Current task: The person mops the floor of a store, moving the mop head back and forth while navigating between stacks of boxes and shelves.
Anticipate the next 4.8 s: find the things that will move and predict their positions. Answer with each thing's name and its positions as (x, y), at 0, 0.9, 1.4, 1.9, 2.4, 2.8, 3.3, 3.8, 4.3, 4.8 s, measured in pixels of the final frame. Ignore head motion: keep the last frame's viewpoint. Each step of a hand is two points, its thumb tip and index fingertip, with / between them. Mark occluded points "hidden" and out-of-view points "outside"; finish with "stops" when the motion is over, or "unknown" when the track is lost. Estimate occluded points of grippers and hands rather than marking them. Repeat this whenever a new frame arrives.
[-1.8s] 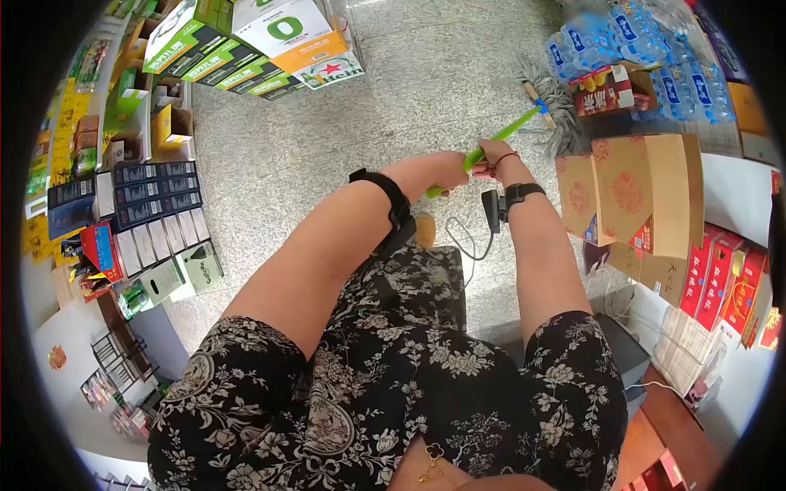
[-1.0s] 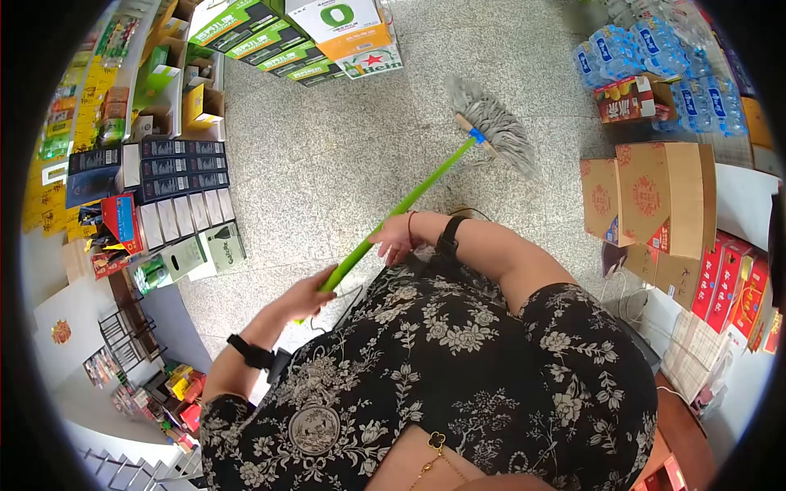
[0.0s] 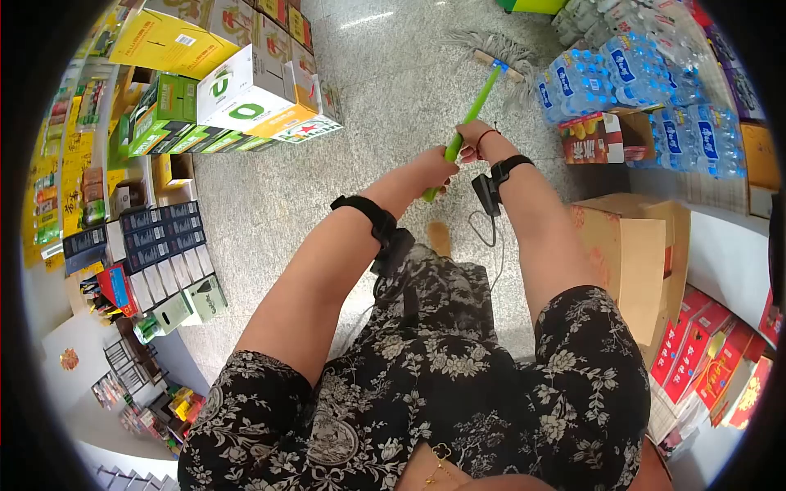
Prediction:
string mop with green handle: (481, 98) (384, 225) (483, 79) (528, 24) (430, 109) (397, 133) (473, 50) (493, 61) (396, 0) outside
left hand: (456, 172)/(454, 163) (328, 361)/(322, 332) (445, 166)/(438, 143) (510, 69)/(505, 65) (371, 234)/(364, 209) (367, 268)/(358, 246) (509, 109)/(507, 117) (550, 97)/(543, 95) (449, 25)/(449, 28) (434, 31)/(433, 33)
right hand: (455, 129)/(455, 143) (341, 299)/(355, 303) (439, 125)/(447, 141) (502, 53)/(505, 65) (389, 179)/(398, 191) (372, 208)/(383, 218) (499, 98)/(499, 111) (617, 137)/(594, 114) (496, 17)/(486, 5) (481, 9)/(477, 5)

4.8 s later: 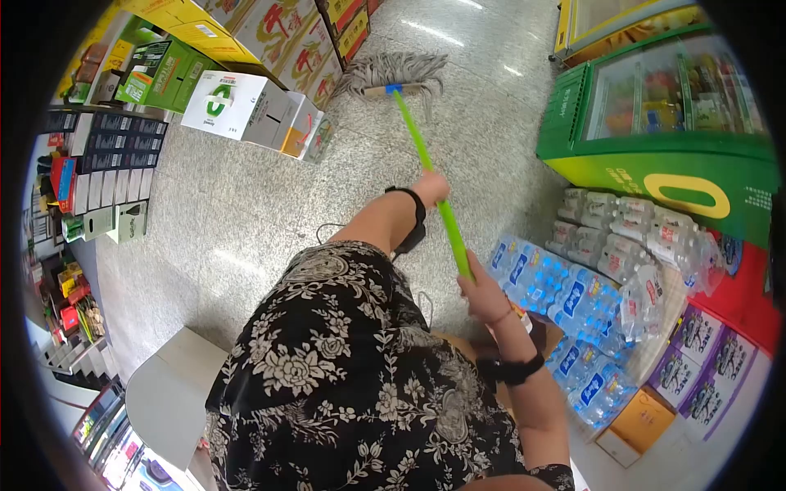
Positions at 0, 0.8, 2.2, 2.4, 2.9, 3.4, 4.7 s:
string mop with green handle: (415, 135) (449, 220) (484, 162) (493, 171) (534, 53) (547, 36) outside
left hand: (433, 199)/(431, 198) (488, 283)/(477, 286) (502, 261)/(498, 260) (512, 256)/(507, 255) (544, 115)/(541, 115) (550, 92)/(545, 88) (487, 20)/(482, 26)
right hand: (460, 279)/(470, 253) (500, 377)/(508, 349) (521, 338)/(534, 305) (520, 349)/(535, 320) (555, 117)/(559, 114) (562, 78)/(567, 77) (508, 14)/(510, 10)

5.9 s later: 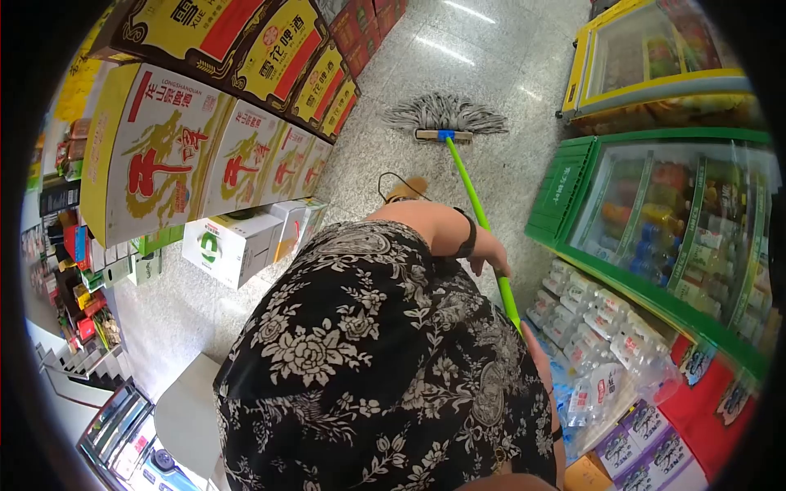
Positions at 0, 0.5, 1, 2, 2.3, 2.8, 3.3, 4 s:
string mop with green handle: (469, 188) (478, 38) outside (507, 71) outside outside (527, 33) (568, 36)
left hand: (512, 273)/(495, 271) (506, 91)/(500, 97) (498, 47)/(489, 45) (537, 135)/(524, 147) (510, 44)/(502, 46) outside/(506, 3) (553, 96)/(539, 103) (578, 88)/(564, 88)
right hand: (516, 350)/(524, 323) (525, 118)/(527, 105) (511, 49)/(516, 47) (569, 181)/(569, 160) (523, 52)/(527, 47) outside (575, 118)/(578, 105) (586, 92)/(590, 91)

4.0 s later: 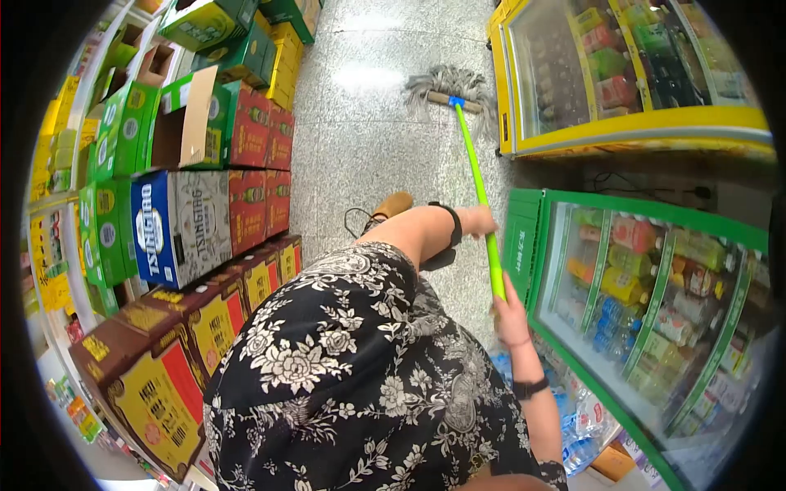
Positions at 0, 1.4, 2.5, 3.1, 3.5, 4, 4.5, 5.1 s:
string mop with green handle: (472, 155) (433, 191) outside (401, 56) (383, 7) outside outside outside
left hand: (499, 226)/(484, 226) (471, 272)/(457, 271) (435, 32)/(428, 39) (455, 113)/(439, 130) (435, 52)/(422, 64) outside outside/(408, 0) (445, 17)/(436, 32)
right hand: (496, 299)/(505, 275) (479, 366)/(487, 335) (431, 42)/(441, 34) (496, 166)/(493, 137) (451, 55)/(453, 45) outside outside (470, 7)/outside

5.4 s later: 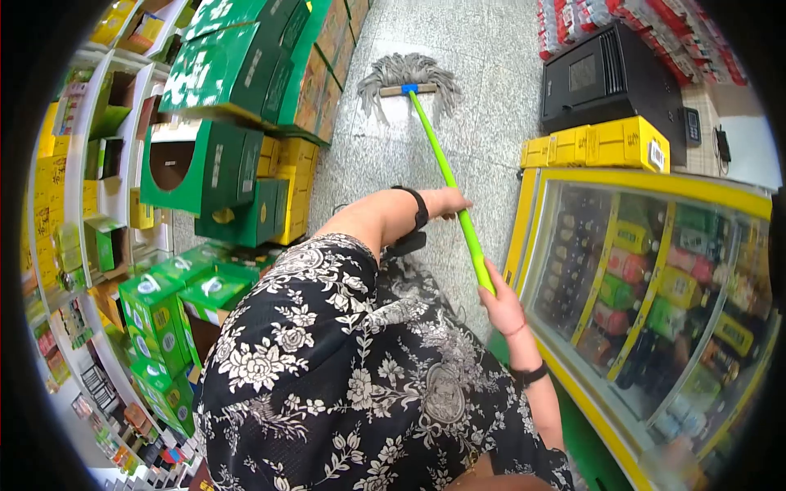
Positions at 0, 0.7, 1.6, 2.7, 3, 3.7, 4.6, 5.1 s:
string mop with green handle: (434, 141) (440, 42) (507, 193) (540, 93) (519, 147) (510, 7) (502, 18) (489, 23)
left hand: (472, 205)/(458, 213) (468, 87)/(460, 97) (515, 270)/(501, 275) (541, 165)/(523, 163) (534, 237)/(511, 234) (531, 58)/(517, 62) (537, 81)/(520, 87) (528, 77)/(514, 82)
right hand: (482, 290)/(488, 262) (481, 135)/(486, 116) (507, 350)/(519, 326) (541, 206)/(552, 192) (545, 313)/(558, 281) (539, 76)/(543, 68) (564, 109)/(562, 97) (584, 107)/(578, 90)

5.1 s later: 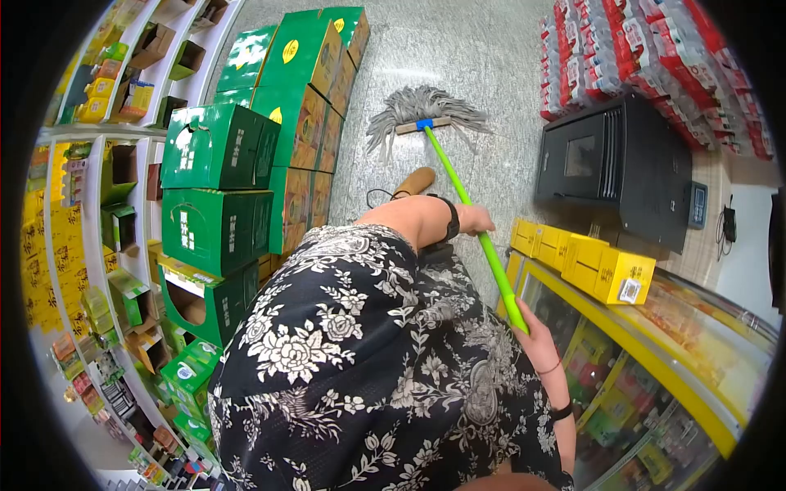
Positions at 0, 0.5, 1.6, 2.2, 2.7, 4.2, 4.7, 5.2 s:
string mop with green handle: (453, 177) (433, 15) (519, 119) (527, 3) outside outside outside outside
left hand: (494, 230)/(480, 233) (454, 56)/(451, 60) (548, 197)/(533, 204) (543, 53)/(536, 54) (539, 23)/(535, 27) outside outside outside/(524, 4)
right hand: (514, 329)/(520, 300) (470, 80)/(475, 67) (559, 270)/(568, 247) (553, 48)/(556, 46) (548, 22)/(553, 23) outside outside outside

